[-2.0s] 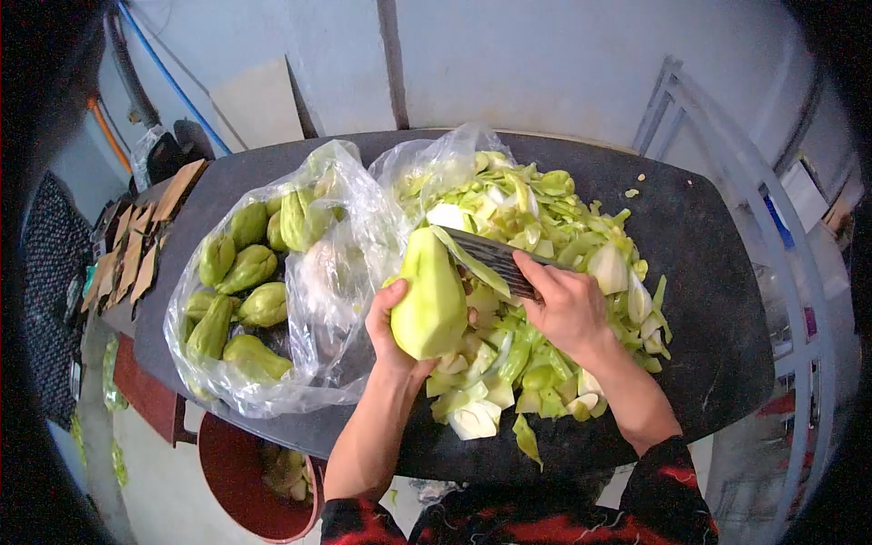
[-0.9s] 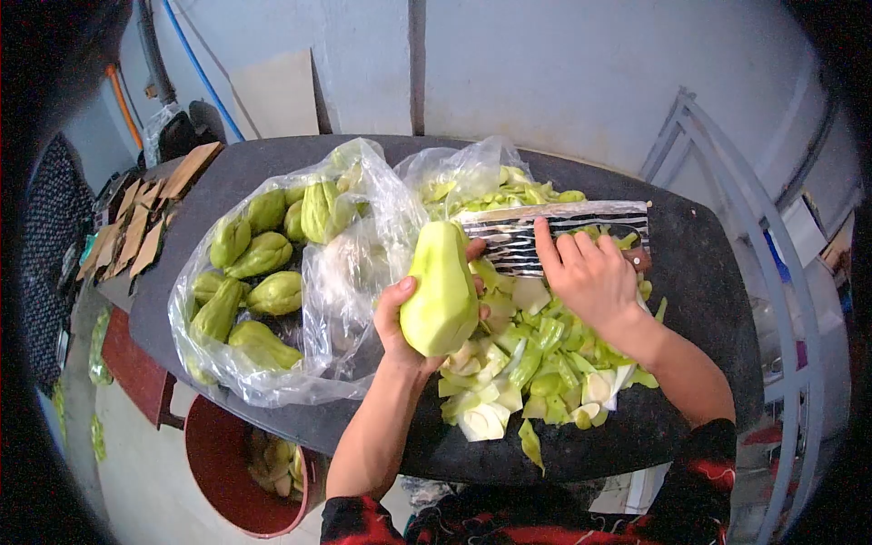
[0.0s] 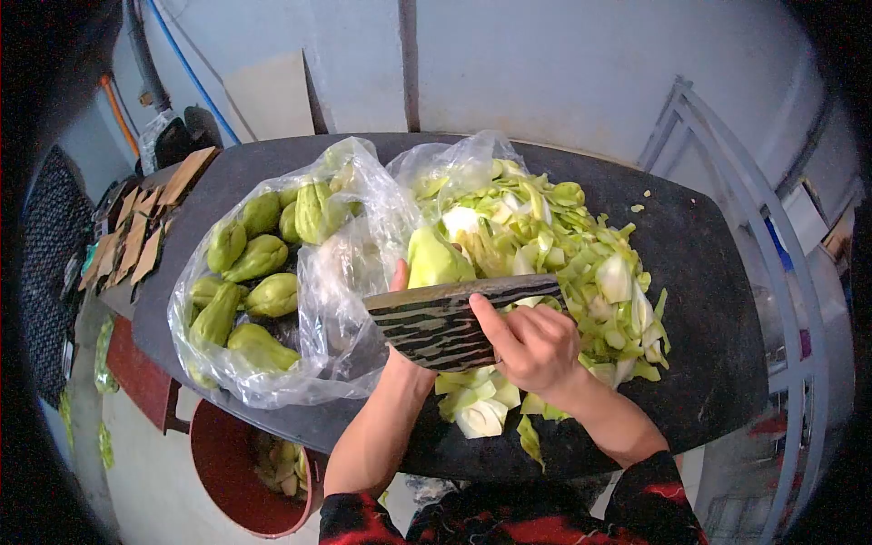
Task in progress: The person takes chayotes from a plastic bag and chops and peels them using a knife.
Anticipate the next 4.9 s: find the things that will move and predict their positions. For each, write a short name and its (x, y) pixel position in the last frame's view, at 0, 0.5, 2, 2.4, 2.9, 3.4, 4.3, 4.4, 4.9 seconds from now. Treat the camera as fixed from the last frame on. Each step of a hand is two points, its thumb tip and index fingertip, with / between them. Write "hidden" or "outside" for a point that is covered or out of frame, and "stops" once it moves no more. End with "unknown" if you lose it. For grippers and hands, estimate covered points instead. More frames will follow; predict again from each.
peeled pale green chayote: (436, 267) (437, 270) (426, 283) (434, 278) (437, 270) (454, 300) (425, 283) (425, 284) (418, 287)
cleaver with striped blade: (447, 323) (453, 326) (527, 255) (456, 334) (470, 318) (511, 258) (453, 338) (450, 339) (484, 301)
left hand: (392, 262)/(443, 246) (397, 265)/(454, 258) (374, 262)/(422, 246) (389, 261)/(444, 260) (403, 266)/(440, 258) (420, 274)/(468, 268) (387, 263)/(435, 261) (386, 263)/(436, 262) (389, 263)/(430, 253)
right hand: (499, 332)/(478, 294) (509, 330)/(489, 295) (547, 292)/(546, 255) (513, 335)/(486, 305) (526, 325)/(504, 292) (540, 295)/(531, 252) (509, 338)/(484, 310) (508, 338)/(478, 309) (533, 309)/(517, 275)

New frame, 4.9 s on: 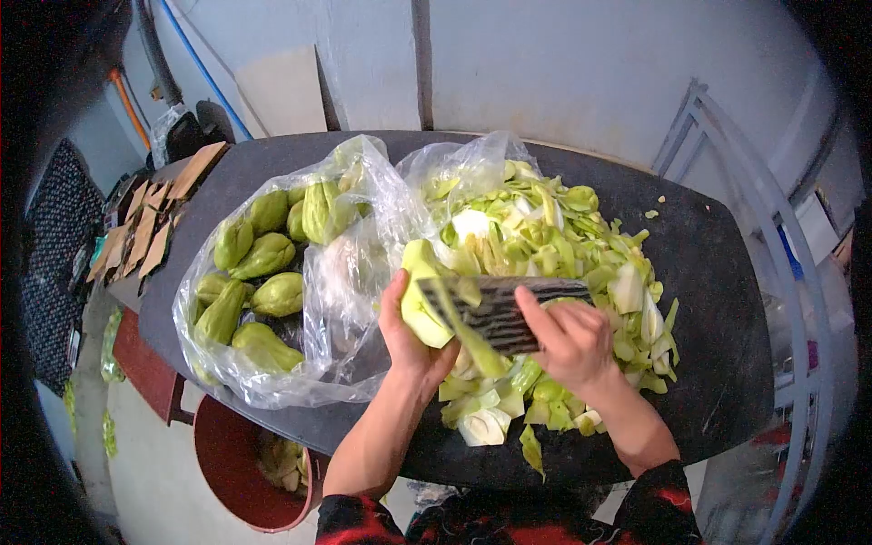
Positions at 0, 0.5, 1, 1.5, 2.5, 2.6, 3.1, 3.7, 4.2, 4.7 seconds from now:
peeled pale green chayote: (424, 294) (437, 299) (443, 282) (456, 306) (440, 299) (440, 284) (447, 312) (446, 302) (433, 291) (423, 288)
cleaver with striped blade: (490, 311) (497, 301) (491, 321) (522, 261) (498, 296) (480, 328) (494, 301) (513, 277) (459, 355) (481, 319)
left hand: (394, 269)/(437, 259) (401, 277)/(439, 258) (402, 287)/(449, 263) (418, 285)/(470, 274) (404, 267)/(449, 255) (404, 270)/(450, 254) (413, 272)/(458, 264) (405, 269)/(454, 262) (394, 268)/(459, 263) (389, 270)/(440, 259)
right hand: (541, 320)/(526, 285) (537, 325)/(527, 283) (527, 341)/(522, 297) (554, 295)/(550, 257) (544, 327)/(533, 286) (537, 347)/(515, 306) (538, 321)/(522, 286) (549, 307)/(544, 267) (519, 355)/(491, 322) (529, 329)/(510, 294)

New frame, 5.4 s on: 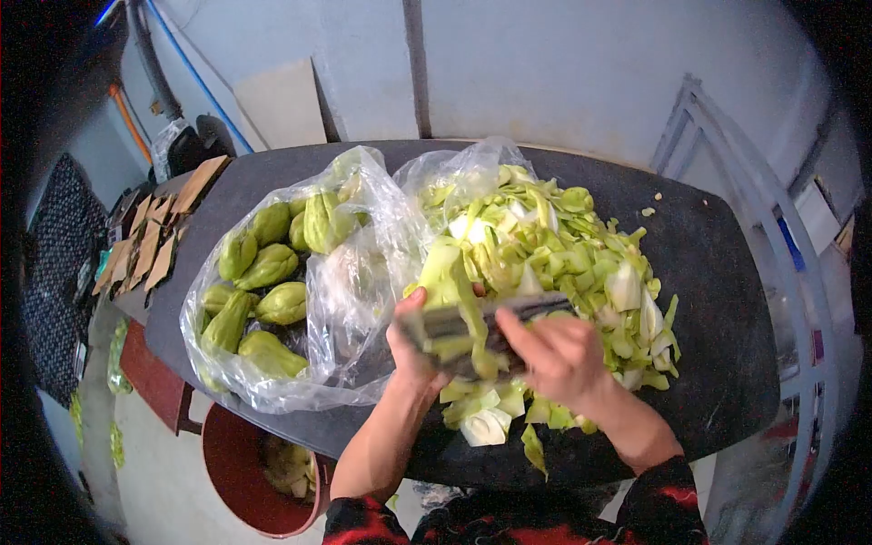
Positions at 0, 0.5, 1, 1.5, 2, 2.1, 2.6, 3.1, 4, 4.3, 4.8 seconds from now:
peeled pale green chayote: (444, 290) (452, 310) (437, 291) (433, 299) (445, 312) (446, 317) (438, 282) (431, 295) (449, 305) (445, 304) (453, 307)
cleaver with striped blade: (471, 335) (505, 267) (455, 349) (485, 308) (497, 298) (498, 292) (478, 325) (487, 302) (514, 282) (522, 266) (544, 247)
left hand: (413, 288)/(458, 278) (416, 294)/(470, 276) (400, 278)/(460, 273) (399, 282)/(442, 265) (414, 288)/(451, 272) (409, 297)/(453, 274) (408, 280)/(450, 272) (401, 278)/(442, 265) (419, 282)/(459, 270) (415, 282)/(457, 269) (467, 327)/(440, 243)
right hand: (528, 345)/(501, 311) (543, 304)/(533, 272) (512, 360)/(496, 325) (526, 326)/(519, 294) (540, 317)/(530, 289) (539, 312)/(530, 285) (528, 332)/(516, 305) (529, 324)/(516, 298) (541, 309)/(539, 278) (552, 296)/(551, 268) (569, 285)/(568, 248)

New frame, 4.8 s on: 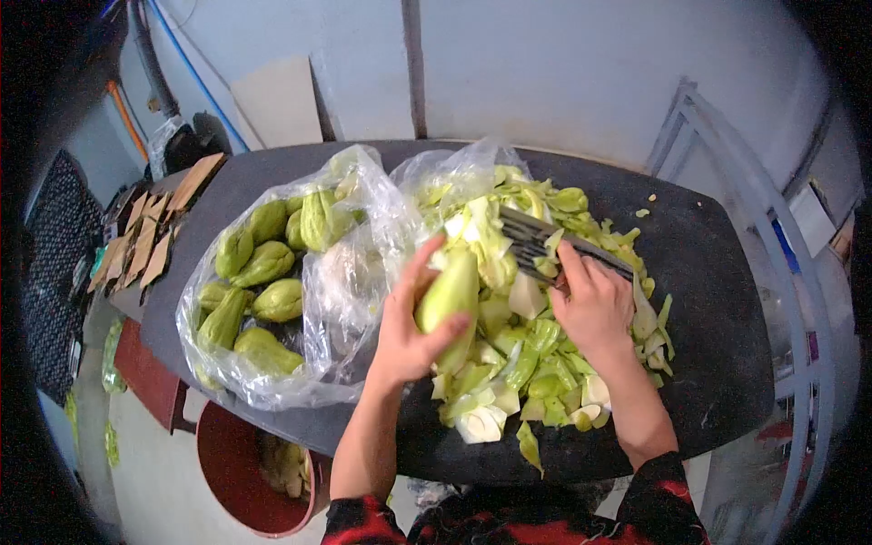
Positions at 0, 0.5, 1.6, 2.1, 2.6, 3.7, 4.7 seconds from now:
peeled pale green chayote: (450, 302) (485, 313) (490, 328) (453, 288) (421, 252) (447, 263) (443, 277)
cleaver with striped blade: (540, 245) (538, 259) (512, 256) (511, 266) (501, 261) (466, 316) (466, 330)
left hand: (464, 322)/(437, 239) (486, 341)/(493, 264) (501, 346)/(497, 252) (492, 332)/(488, 238) (391, 227)/(423, 216) (425, 264)/(448, 254) (409, 264)/(450, 257)
right hand: (564, 282)/(563, 246) (551, 294)/(551, 249) (546, 269)/(517, 217) (547, 281)/(511, 233) (538, 301)/(534, 254) (515, 323)/(500, 294) (513, 336)/(498, 307)

